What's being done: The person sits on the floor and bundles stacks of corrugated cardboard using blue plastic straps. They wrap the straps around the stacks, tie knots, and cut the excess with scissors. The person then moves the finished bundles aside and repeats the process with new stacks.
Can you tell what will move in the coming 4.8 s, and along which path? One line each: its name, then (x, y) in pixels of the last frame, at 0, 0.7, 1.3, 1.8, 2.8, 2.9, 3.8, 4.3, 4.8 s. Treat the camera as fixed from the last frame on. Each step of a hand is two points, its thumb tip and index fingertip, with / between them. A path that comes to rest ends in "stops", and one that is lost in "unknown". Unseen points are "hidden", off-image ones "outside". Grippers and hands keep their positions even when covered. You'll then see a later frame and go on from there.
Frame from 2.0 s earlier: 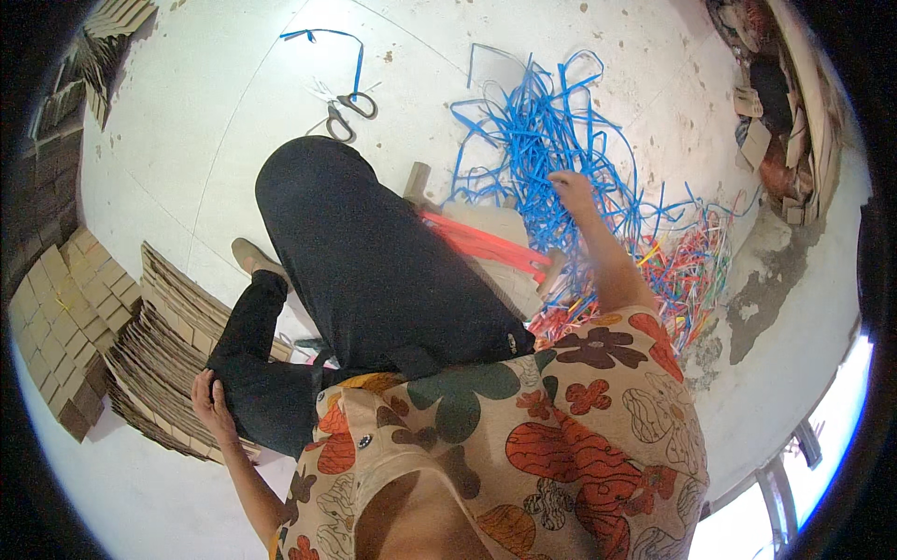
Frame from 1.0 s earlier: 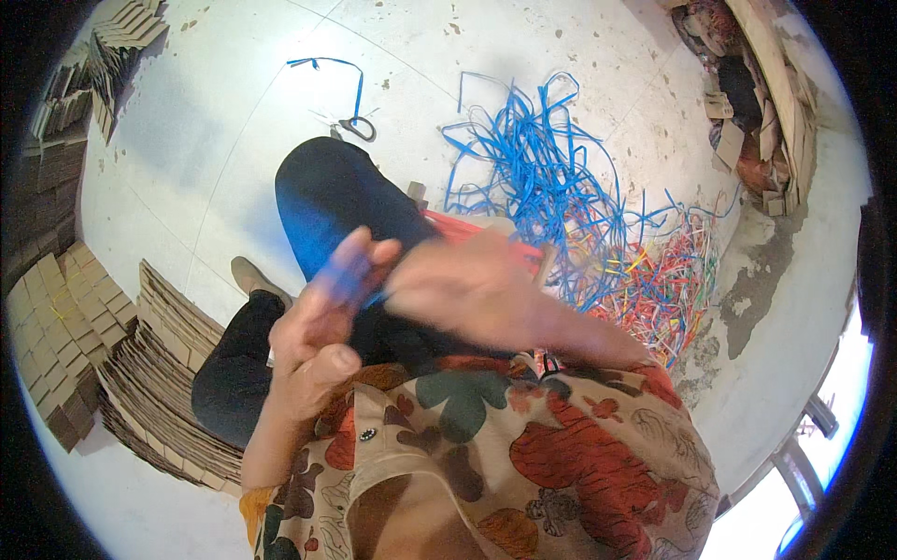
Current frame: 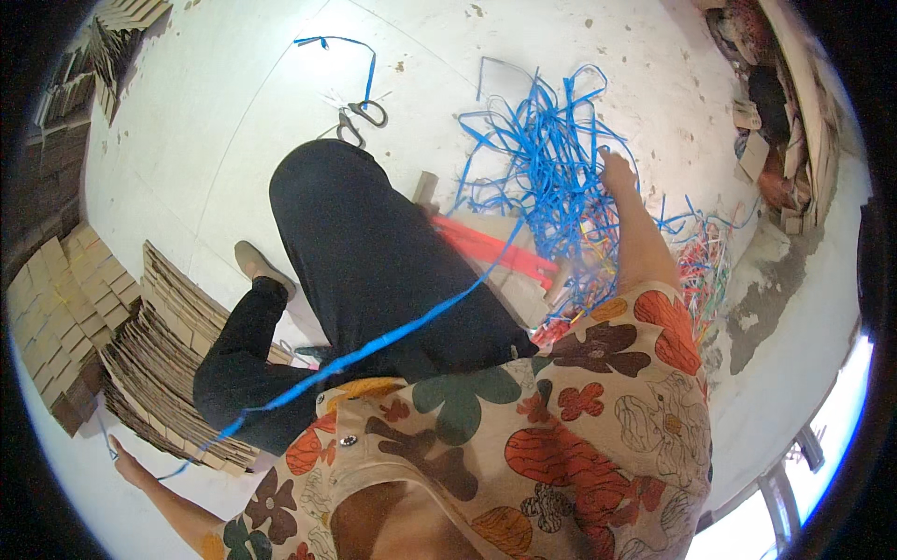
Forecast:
long blue plastic strap: (371, 346) (383, 352) (375, 313) (384, 318) (328, 324) (328, 326) (264, 369) (368, 243) (220, 276)
long blue plastic strap: hidden (590, 117) (792, 167) outside (189, 165) (177, 182) (254, 172) (354, 78) (305, 98)
left hand: (110, 439)/(128, 460) (145, 411)/(156, 413) (146, 348)/(151, 339) (149, 313)/(145, 287) (183, 233)/(174, 210) (189, 235)/(175, 210) (204, 328)/(203, 315) (237, 300)/(234, 290) (97, 366)/(97, 347)
right hand: (606, 168)/(599, 150) (595, 109)/(594, 105) unknown

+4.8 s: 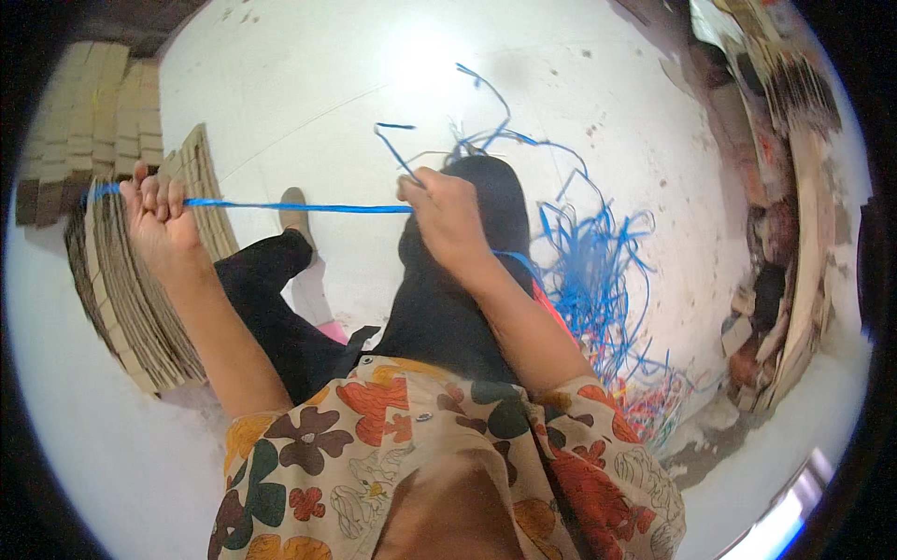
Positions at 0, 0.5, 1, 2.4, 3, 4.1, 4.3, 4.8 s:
long blue plastic strap: (350, 209) (364, 259) (383, 260) (304, 187) (408, 145) (351, 178) (355, 162) (379, 169)
long blue plastic strap: (526, 139) (494, 137) (487, 134) (328, 140) (442, 113) (367, 144) (375, 141) (405, 140)
left hand: (123, 187)/(141, 169) (355, 184)/(378, 177) (347, 166)/(361, 173) (115, 210)/(137, 194) (183, 174)/(201, 170) (204, 198)/(215, 195) (212, 184)/(223, 183) (260, 196)/(243, 189)
right hand: (404, 182)/(411, 194) (392, 193)/(404, 200) (405, 201)/(412, 198) (551, 137)/(553, 140) (739, 121)/(736, 109) (528, 120)/(540, 137) (516, 99)/(532, 117) (514, 103)/(516, 93)

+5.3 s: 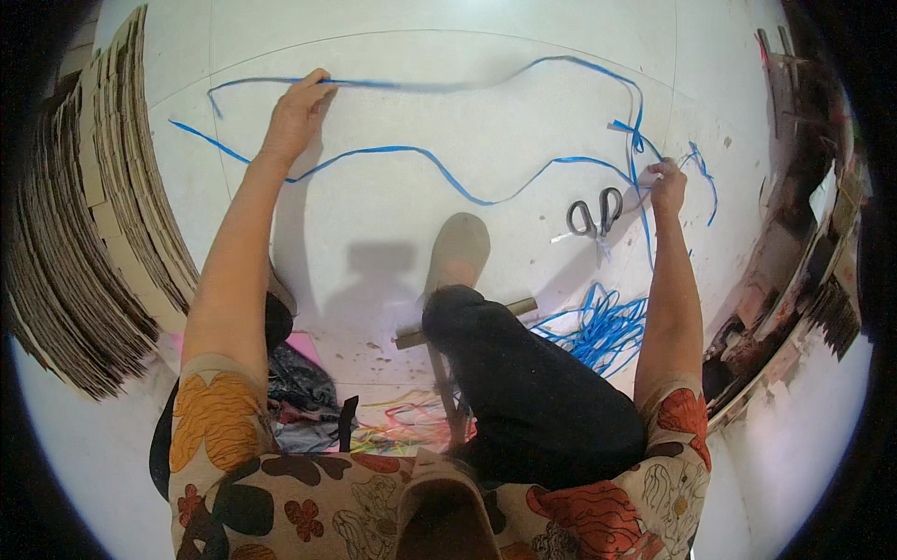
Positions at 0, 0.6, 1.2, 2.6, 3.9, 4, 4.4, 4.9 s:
long blue plastic strap: (428, 155) (428, 155) (404, 156) (381, 160) stops
long blue plastic strap: (505, 78) (490, 23) outside (390, 9) stops
left hand: (325, 98)/(330, 88) (307, 104)/(316, 73) (320, 172)/(314, 163) (274, 511)/(233, 487) (139, 415)/(111, 383) (106, 391)/(82, 371) (52, 344)/(36, 338) (51, 326)/(32, 318)
right hand: (662, 174)/(658, 165) (661, 213)/(671, 199) (564, 105)/(564, 92) (544, 268)/(542, 243) (450, 433)/(469, 408) (404, 443)/(427, 422) (114, 399)/(116, 368) (80, 282)/(90, 259)

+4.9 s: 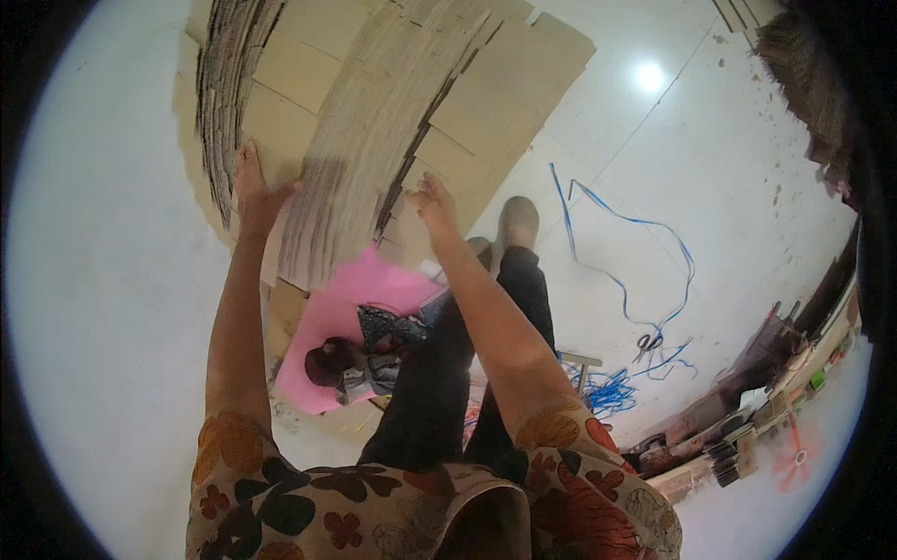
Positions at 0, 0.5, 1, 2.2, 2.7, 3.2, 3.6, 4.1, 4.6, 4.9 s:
stack of corrugated cardboard sheets: (357, 112) (350, 125) (340, 142) (516, 187) (646, 229) (633, 286) (605, 256) stops
left hand: (297, 182)/(251, 140) (302, 189)/(251, 142) (286, 195)/(245, 142) (424, 365)/(371, 268) (556, 422)/(603, 284) (617, 329)/(614, 253) (578, 284)/(571, 233) (582, 288)/(580, 246) (592, 280)/(584, 238) (591, 281)/(586, 240)
right hand: (411, 192)/(421, 176) (388, 161)/(401, 141) (390, 156)/(400, 146) (505, 252)/(509, 232) (646, 325)/(662, 297) (649, 339)/(651, 325) (627, 296)/(632, 283) (629, 302)/(640, 282) (619, 292)/(650, 286) (607, 297)/(623, 279)

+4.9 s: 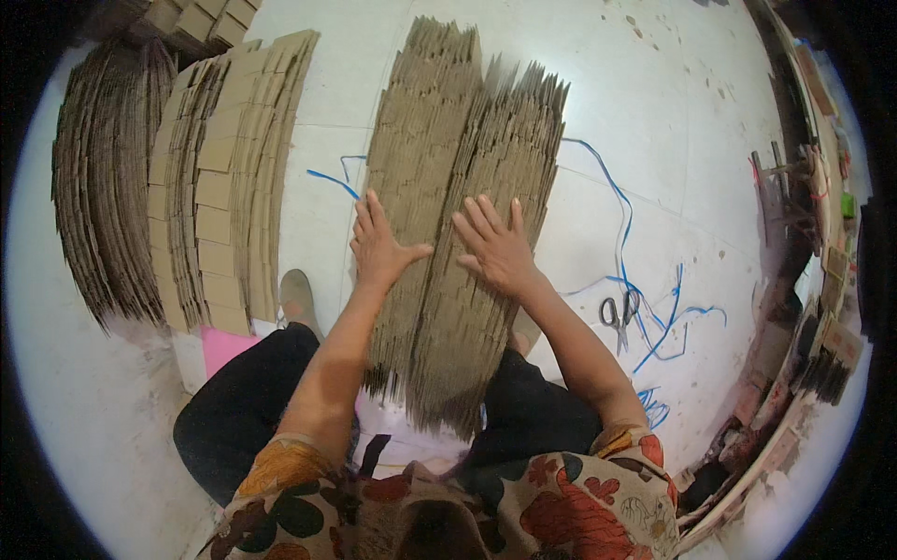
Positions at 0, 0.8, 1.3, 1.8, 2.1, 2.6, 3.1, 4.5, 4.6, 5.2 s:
stack of corrugated cardboard sheets: (455, 224) (461, 220) (457, 218) (456, 234) (448, 242) (438, 247) (430, 157) (438, 80) (442, 83) (433, 92)
left hand: (428, 251)/(368, 192) (432, 250)/(378, 184) (416, 250)/(373, 178) (420, 272)/(367, 208) (388, 258)/(363, 226) (385, 280)/(367, 246) (278, 163)/(248, 103) (347, 20)/(277, 2) (347, 22)/(273, 3) (311, 1)/outside
right hand: (461, 258)/(460, 215) (455, 234)/(455, 214) (453, 232)/(453, 215) (467, 226)/(478, 187) (535, 266)/(552, 243) (476, 298)/(499, 244) (533, 171)/(551, 80) (538, 17)/outside (545, 17)/outside outside

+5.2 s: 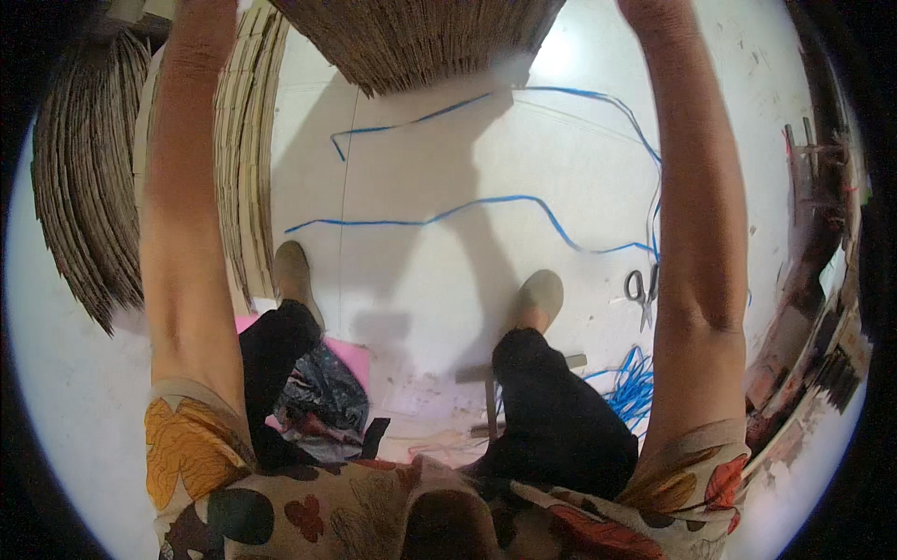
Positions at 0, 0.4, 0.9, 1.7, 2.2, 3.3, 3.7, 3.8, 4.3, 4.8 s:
stack of corrugated cardboard sheets: (421, 36) (417, 159) (454, 192) (462, 198) stops
left hand: outside (263, 69)/(258, 52) (407, 232)/(386, 191) (401, 247)/(380, 198) stops
right hand: outside (575, 91)/(564, 88) (502, 222)/(504, 212) (616, 78)/(607, 98) (597, 71)/(604, 73) (559, 52)/(575, 62) (571, 58)/(575, 51) (558, 52)/(567, 53) (554, 50)/(567, 40) (541, 46)/(563, 24)

